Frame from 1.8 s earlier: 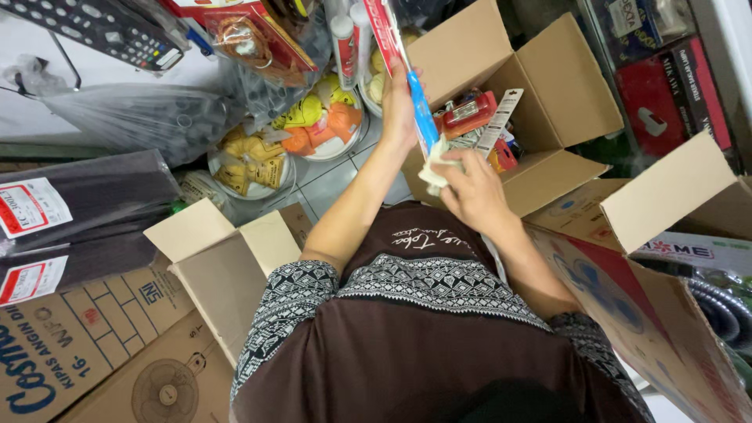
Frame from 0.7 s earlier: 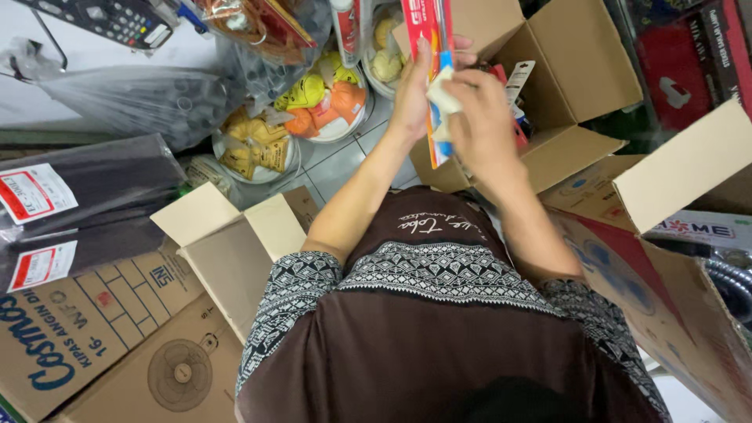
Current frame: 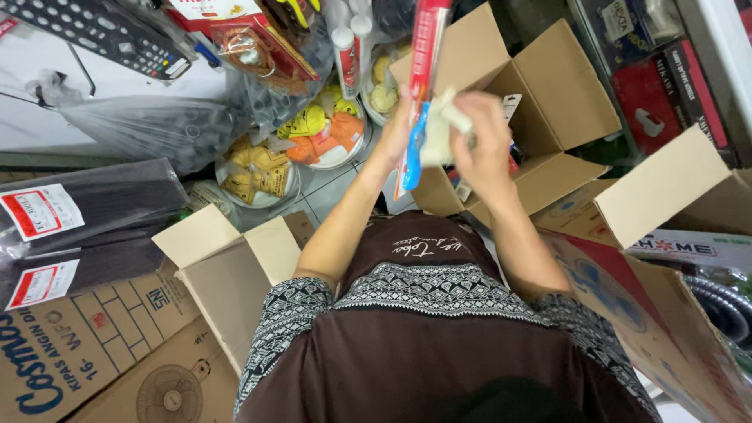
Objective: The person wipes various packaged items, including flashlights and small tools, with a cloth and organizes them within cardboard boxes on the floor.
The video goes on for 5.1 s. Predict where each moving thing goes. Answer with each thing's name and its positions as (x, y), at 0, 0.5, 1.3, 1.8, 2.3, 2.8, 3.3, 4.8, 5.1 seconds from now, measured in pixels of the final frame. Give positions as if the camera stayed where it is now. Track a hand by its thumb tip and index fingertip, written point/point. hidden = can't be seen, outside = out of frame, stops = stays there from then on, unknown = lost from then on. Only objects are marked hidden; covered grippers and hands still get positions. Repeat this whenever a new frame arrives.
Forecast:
pale yellow wiping cloth: (442, 127) (466, 163) (466, 68) (452, 1) outside (439, 34) (446, 116) (452, 194) (453, 177)
blue utility lighter on red card: (421, 96) (423, 95) (448, 5) outside outside outside stops
green utility lighter on red card: (510, 108) (510, 108) (510, 108) (510, 108) (510, 108) (510, 108) (510, 108) (484, 111) (481, 90)
left hand: (401, 85)/(431, 112) (421, 92)/(441, 98) (445, 73)/(418, 19) (432, 9)/outside outside (430, 57)/(420, 29) (443, 135)/(444, 110) (458, 160)/(458, 144) (469, 148)/(456, 125)
right hand: (453, 129)/(452, 107) (473, 135)/(476, 135) (447, 53)/(471, 2) outside outside (444, 8)/outside (452, 118)/(463, 98) (450, 172)/(460, 163) (452, 176)/(465, 153)

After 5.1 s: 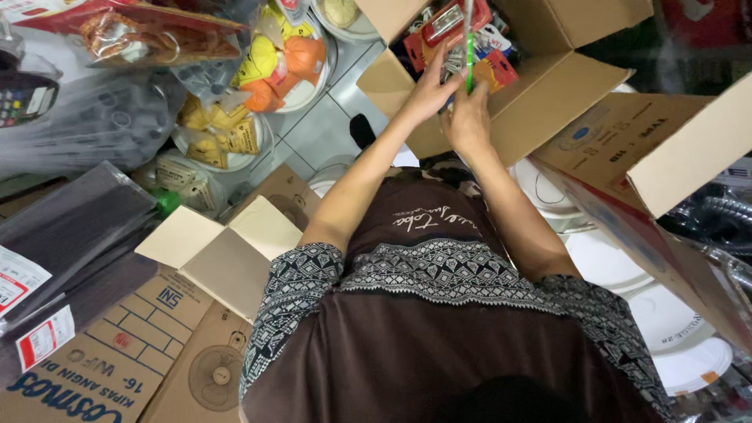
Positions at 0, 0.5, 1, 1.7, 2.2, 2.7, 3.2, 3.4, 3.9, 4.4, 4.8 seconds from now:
pale yellow wiping cloth: (449, 114) (511, 84) outside outside (412, 67) (389, 133) (394, 96) (429, 131) (402, 158) (393, 108) (448, 114)
green utility lighter on red card: (469, 41) (429, 53) (423, 52) (417, 46) (369, 30) (353, 23) (328, 45) (315, 63) (336, 57) (350, 52) (346, 51)
left hand: (465, 70)/(444, 39) (405, 48)/(452, 61) (413, 75)/(440, 72) (406, 74)/(429, 65) (370, 56)/(376, 17) (349, 51)/(372, 28) (305, 57)/(347, 10) (278, 52)/(331, 18) (297, 31)/(355, 27) (307, 16)/(354, 21) (303, 16)/(340, 12)
right hand: (448, 113)/(459, 78) (530, 59)/(537, 43) outside outside (409, 42)/(404, 1) (380, 124)/(365, 102) (393, 107)/(391, 84) (424, 110)/(420, 85) (407, 142)/(381, 125) (408, 131)/(378, 107) (449, 133)/(431, 110)

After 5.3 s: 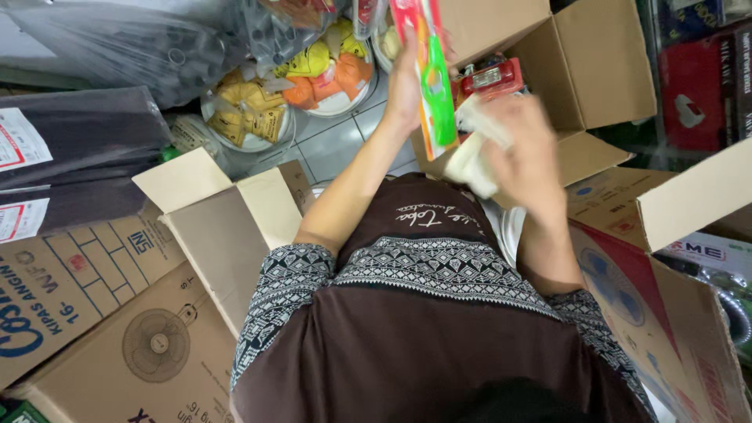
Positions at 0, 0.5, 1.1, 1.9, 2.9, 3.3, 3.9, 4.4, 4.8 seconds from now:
pale yellow wiping cloth: (476, 147) (530, 12) (573, 34) outside (460, 29) (448, 95) (541, 90) (521, 81) (531, 94)
green utility lighter on red card: (428, 56) (467, 83) (486, 31) outside hidden hidden hidden hidden hidden
left hand: (405, 29)/(443, 33) (457, 90)/(483, 101) (458, 47)/(493, 46) outside (455, 55)/(449, 34) (433, 88)/(438, 82) (497, 111)/(501, 101) (503, 98)/(502, 79) (505, 97)/(504, 78)
right hand: (490, 137)/(481, 111) (530, 19)/outside (587, 17)/outside outside (466, 37)/(473, 7) (461, 90)/(461, 77) (549, 83)/(556, 80) (522, 65)/(526, 69) (537, 76)/(539, 77)

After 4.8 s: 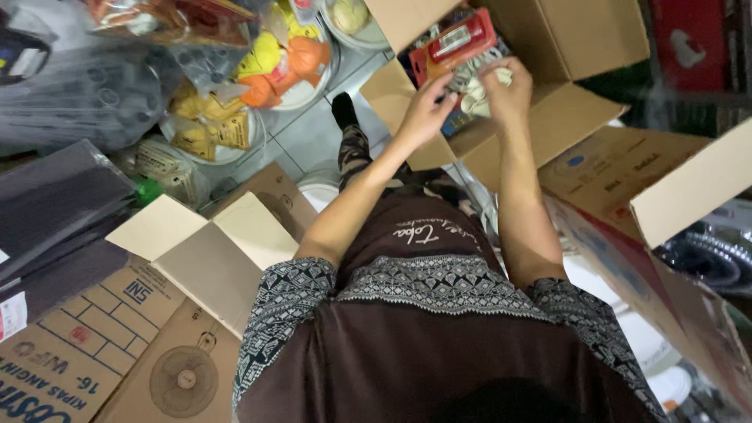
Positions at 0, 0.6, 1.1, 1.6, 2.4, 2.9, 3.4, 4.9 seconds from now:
pale yellow wiping cloth: (482, 92) (486, 105) (488, 113) (473, 113) (409, 114) (371, 121) (362, 137) (328, 212)
blue LED flashlight on orange card: (456, 120) (456, 120) (465, 107) (482, 87) (401, 143) (365, 146) (368, 181) (295, 282)
left hand: (455, 97)/(451, 74) (439, 96)/(437, 75) (429, 107)/(429, 87) (439, 101)/(429, 63) (396, 116)/(408, 72) (349, 133)/(365, 68) (336, 147)/(381, 106) (314, 253)/(294, 163)
right hand: (485, 71)/(488, 71) (486, 75)/(497, 48) (487, 93)/(504, 79) (513, 72)/(514, 71) (413, 123)/(407, 110) (379, 142)/(374, 123) (377, 167)/(360, 145) (323, 227)/(319, 199)

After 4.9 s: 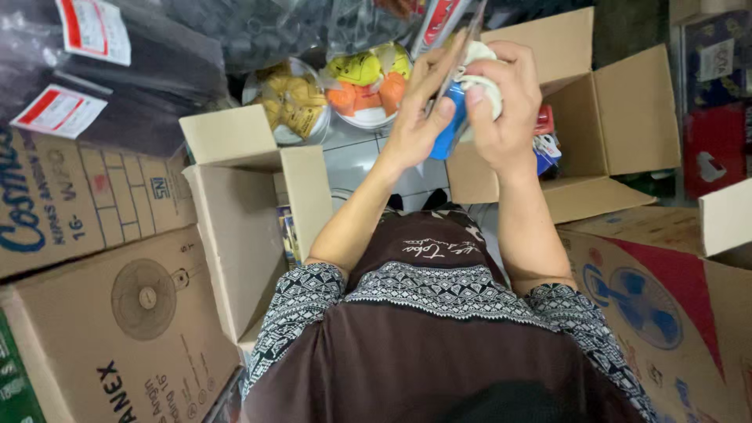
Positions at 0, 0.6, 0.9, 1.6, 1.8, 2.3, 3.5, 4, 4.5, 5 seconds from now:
pale yellow wiping cloth: (481, 82) (456, 139) (454, 101) (414, 133) (422, 133) (405, 164) (446, 154) (444, 114) (426, 106) (542, 120)
blue LED flashlight on orange card: (451, 103) (411, 119) (398, 110) (401, 89) (400, 96) (388, 103) (436, 169) (439, 181) (438, 176) (436, 160)
left hand: (450, 111)/(456, 50) (374, 117)/(409, 85) (375, 105)/(382, 67) (352, 72)/(413, 78) (354, 73)/(410, 88) (334, 86)/(380, 75) (430, 144)/(437, 106) (428, 161)/(458, 143) (435, 151)/(463, 141) (399, 138)/(465, 138)
right hand: (472, 91)/(476, 72) (455, 129)/(442, 112) (458, 140)/(463, 91) (410, 177)/(407, 162) (415, 182)/(413, 162) (410, 192)/(401, 180) (454, 150)/(445, 132) (454, 140)/(456, 113) (458, 119)/(465, 90) (546, 97)/(573, 54)

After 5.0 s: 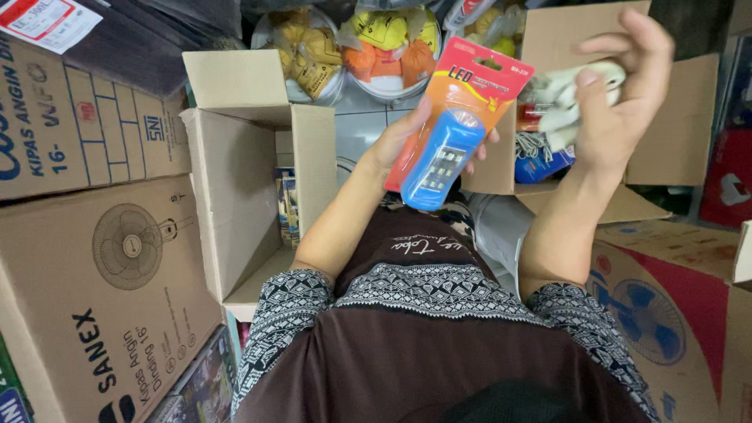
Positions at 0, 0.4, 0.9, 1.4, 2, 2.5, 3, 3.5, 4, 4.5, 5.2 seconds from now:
pale yellow wiping cloth: (576, 100) (516, 120) (568, 113) (655, 73) outside outside outside outside outside outside outside
blue LED flashlight on orange card: (456, 127) (457, 133) (511, 114) (575, 57) outside outside outside outside outside outside hidden
left hand: (423, 95)/(488, 109) (433, 97)/(481, 116) (458, 148)/(490, 120) (535, 129)/(530, 58) outside outside outside outside outside outside outside
right hand: (586, 74)/(623, 32) (508, 94)/(520, 68) (580, 73)/(596, 54) (670, 49)/outside outside outside outside outside outside outside outside

